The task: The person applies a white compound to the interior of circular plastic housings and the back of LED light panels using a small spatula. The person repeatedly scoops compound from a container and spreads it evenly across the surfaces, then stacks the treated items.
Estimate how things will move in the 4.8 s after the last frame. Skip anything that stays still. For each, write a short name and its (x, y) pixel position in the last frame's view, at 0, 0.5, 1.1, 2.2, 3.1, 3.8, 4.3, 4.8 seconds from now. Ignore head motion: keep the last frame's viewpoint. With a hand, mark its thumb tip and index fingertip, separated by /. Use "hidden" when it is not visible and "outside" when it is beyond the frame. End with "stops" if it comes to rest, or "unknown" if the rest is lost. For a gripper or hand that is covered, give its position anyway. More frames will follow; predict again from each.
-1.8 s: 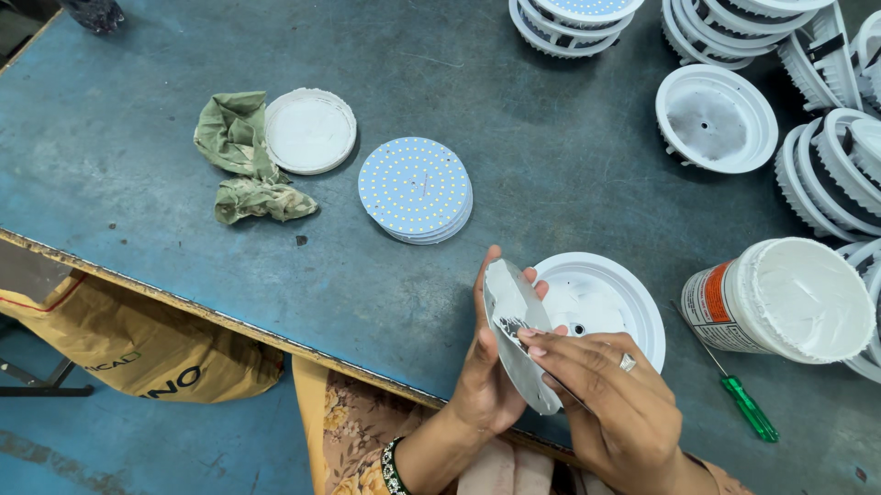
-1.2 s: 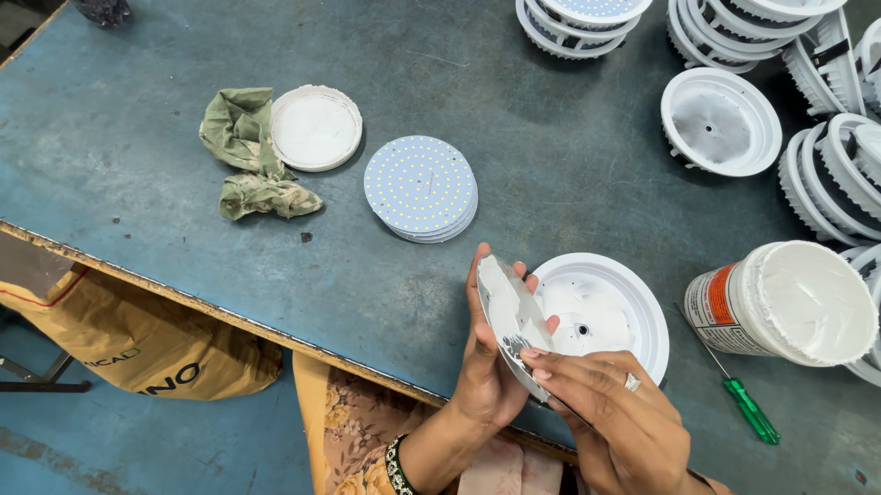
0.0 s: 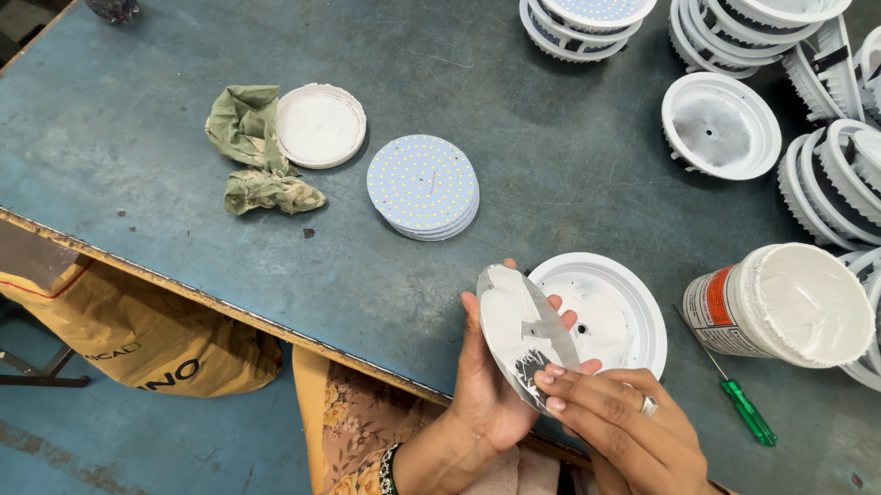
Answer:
round LED panel: (527, 336) (525, 338) (527, 347) (500, 357) (460, 343) (464, 356) (464, 355) (467, 363)
small metal spatula: (542, 377) (556, 386) (558, 360) (551, 365) (542, 375) (525, 367) (522, 363) (516, 347)
left hand: (456, 299)/(509, 267) (451, 297)/(509, 265) (486, 358)/(518, 250) (434, 289)/(539, 274) (389, 295)/(477, 261) (407, 308)/(495, 277) (401, 313)/(486, 274) (388, 320)/(485, 276)
right hand: (562, 416)/(559, 396) (573, 421)/(578, 409) (593, 390)/(588, 369) (582, 408)/(560, 390) (591, 417)/(569, 398) (557, 419)/(540, 394) (553, 405)/(534, 376) (542, 391)/(524, 366)

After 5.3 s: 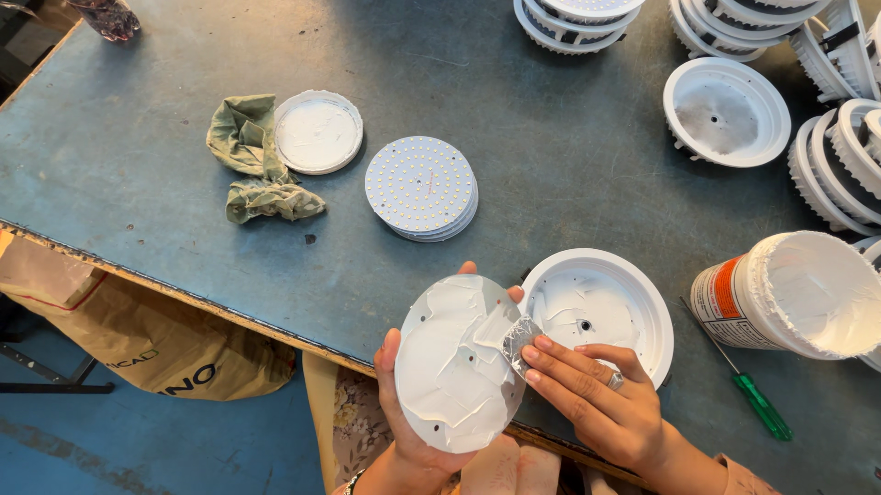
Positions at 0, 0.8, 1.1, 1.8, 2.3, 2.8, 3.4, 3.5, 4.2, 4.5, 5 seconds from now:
round LED panel: (461, 363) (473, 354) (477, 357) (472, 354) (480, 355) (486, 351) (463, 337) (462, 335) (484, 356) stops
small metal spatula: (527, 351) (526, 371) (538, 335) (526, 344) (532, 328) (534, 370) (555, 338) (569, 342) (545, 344) stops
left hand: (381, 329)/(472, 272) (400, 321)/(481, 266) (406, 327)/(487, 269) (403, 335)/(462, 267) (420, 351)/(469, 266) (425, 349)/(480, 263) (388, 294)/(473, 253) (390, 295)/(472, 251) (420, 324)/(503, 272) (420, 334)/(507, 277) (419, 320)/(497, 270)
right hand: (562, 385)/(534, 370) (549, 418)/(533, 390) (586, 372)/(557, 356) (557, 377)/(538, 364) (560, 355)/(551, 337) (575, 387)/(561, 380) (591, 377)/(561, 362) (601, 369)/(578, 357) (579, 383)/(558, 363) (566, 386)/(552, 364) (582, 376)/(558, 363)

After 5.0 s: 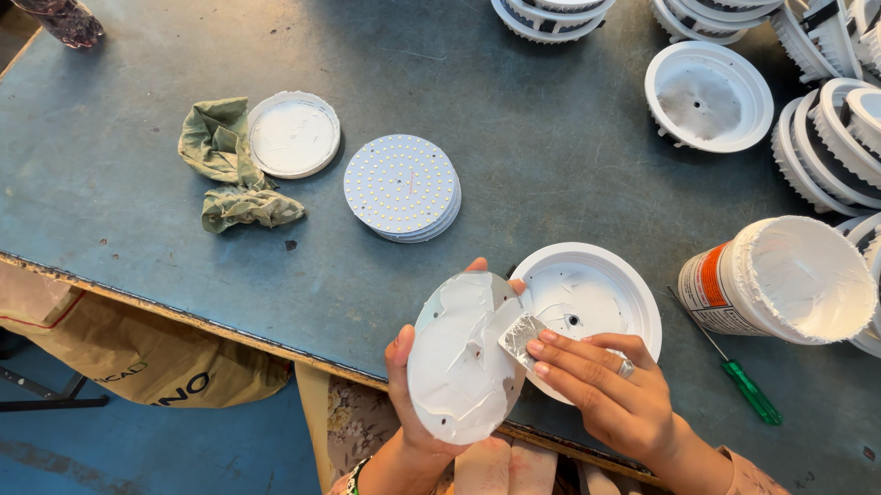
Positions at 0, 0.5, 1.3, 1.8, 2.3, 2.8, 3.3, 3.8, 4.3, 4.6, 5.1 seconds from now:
round LED panel: (467, 357) (481, 333) (490, 327) (493, 320) (493, 321) (488, 322) (472, 320) (467, 322) (499, 350) (515, 368) (496, 369)
small metal spatula: (527, 342) (529, 336) (532, 326) (536, 333) (535, 340) (552, 331) (522, 361) (522, 343) (560, 319) (538, 314) (565, 317)
left hand: (398, 325)/(478, 269) (427, 304)/(470, 249) (436, 289)/(479, 248) (442, 286)/(475, 243) (441, 288)/(471, 243) (422, 287)/(474, 244) (400, 285)/(465, 243) (393, 289)/(459, 243) (437, 344)/(501, 257) (481, 395)/(509, 270) (449, 386)/(501, 266)
right hand: (567, 374)/(542, 361) (558, 366)/(549, 342) (559, 355)/(550, 330) (565, 362)/(556, 337) (563, 367)/(556, 341) (594, 357)/(587, 339) (568, 392)/(544, 382) (567, 368)/(543, 353) (584, 351)/(584, 321) (552, 356)/(555, 332) (581, 340)/(579, 317)

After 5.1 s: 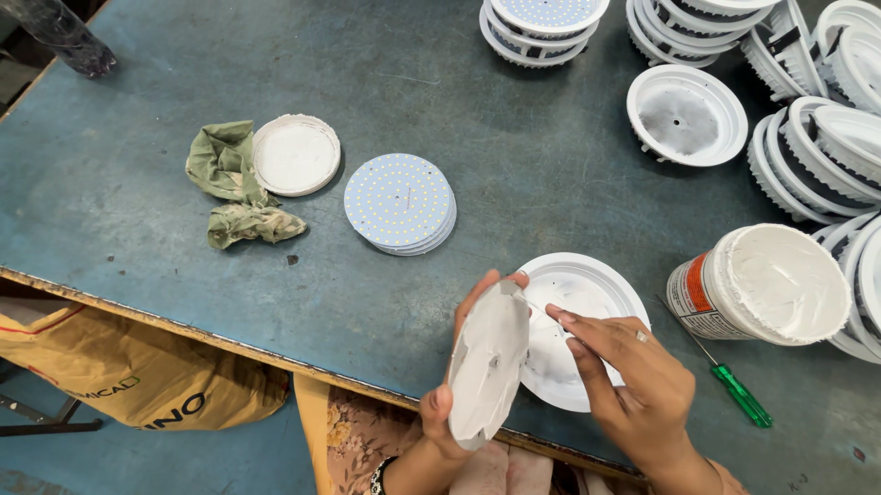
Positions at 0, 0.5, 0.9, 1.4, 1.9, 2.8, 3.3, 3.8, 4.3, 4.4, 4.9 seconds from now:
round LED panel: (487, 363) (502, 362) (497, 352) (608, 322) (595, 323) (572, 205) (543, 4) outside stops
small metal spatula: (555, 316) (556, 324) (549, 358) (782, 358) (779, 369) (795, 455) (801, 447) (806, 439) outside outside (816, 275)
white round light housing: (574, 330) (574, 330) (574, 330) (574, 330) (574, 330) (570, 204) (542, 1) outside stops
white round light housing: (687, 115) (687, 115) (687, 115) (687, 115) (687, 115) (687, 115) (687, 115) (700, 100) (591, 226) (591, 239) (583, 258)
left hand: (443, 378)/(493, 269) (478, 398)/(504, 275) (481, 389)/(499, 268) (629, 383)/(637, 269) (624, 427)/(625, 342) (539, 253)/(563, 241) (551, 26)/(560, 20) (651, 155)/(667, 133) (537, 285)/(570, 265) (550, 311)/(584, 274) (709, 404)/(718, 324)
right hand: (571, 339)/(568, 316) (568, 334)/(568, 309) (558, 370)/(556, 337) (810, 375)/(809, 356) (826, 386)/(818, 374) (818, 440)/(801, 437) (834, 438)/(835, 426) (822, 421)/(811, 405) outside outside (809, 275)/(785, 273)

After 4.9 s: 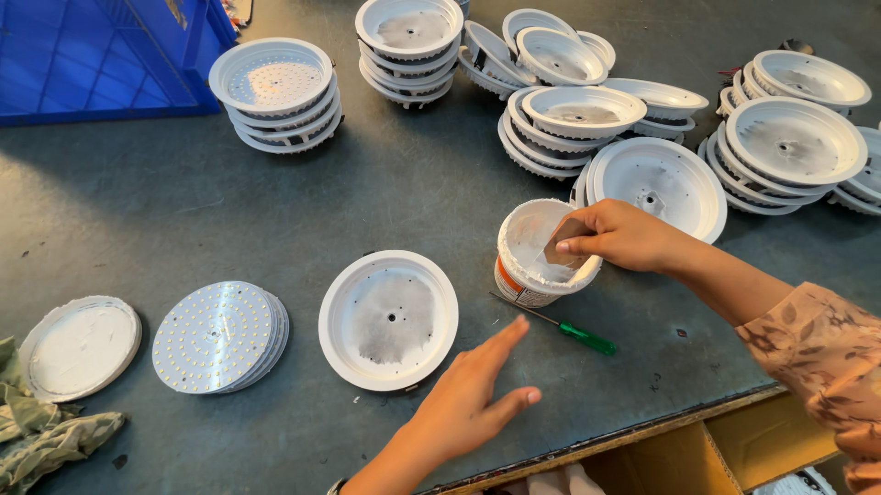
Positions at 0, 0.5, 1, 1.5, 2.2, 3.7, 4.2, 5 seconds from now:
small metal spatula: (567, 245) (578, 251) (612, 184) (383, 338) (354, 350) (369, 352) (360, 358) (364, 422)
white round light housing: (388, 320) (388, 320) (388, 320) (380, 365) (373, 384) (375, 382) (376, 384) (371, 389)
left hand: (533, 397)/(518, 321) (526, 377)/(507, 298) (323, 365)/(290, 322) (337, 372)/(334, 342) (328, 398)/(322, 361) (329, 397)/(324, 361) (328, 396)/(325, 362) (323, 400)/(317, 365)
right hand: (561, 249)/(551, 251) (584, 254)/(570, 247) (618, 183)/(607, 168) (399, 343)/(384, 327) (387, 356)/(355, 346) (406, 353)/(373, 353) (398, 354)/(363, 350) (408, 422)/(365, 419)

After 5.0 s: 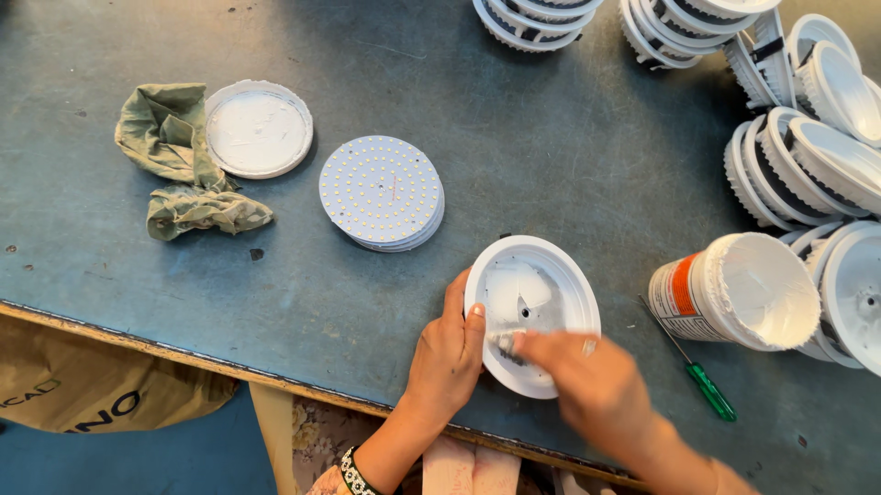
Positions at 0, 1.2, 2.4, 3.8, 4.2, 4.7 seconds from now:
small metal spatula: (512, 342) (555, 330) (604, 297) (584, 295) (586, 355) (581, 320)
white round light housing: (531, 316) (528, 309) (527, 297) (564, 324) stops
left hand: (474, 301)/(471, 267) (467, 299)/(464, 265) (470, 324)/(458, 290) (511, 283)/(511, 270) stops
right hand: (552, 364)/(521, 340) (586, 356)/(558, 335) (631, 317)/(625, 297) (616, 320)/(588, 298) (625, 402)/(593, 367) (611, 349)/(587, 321)

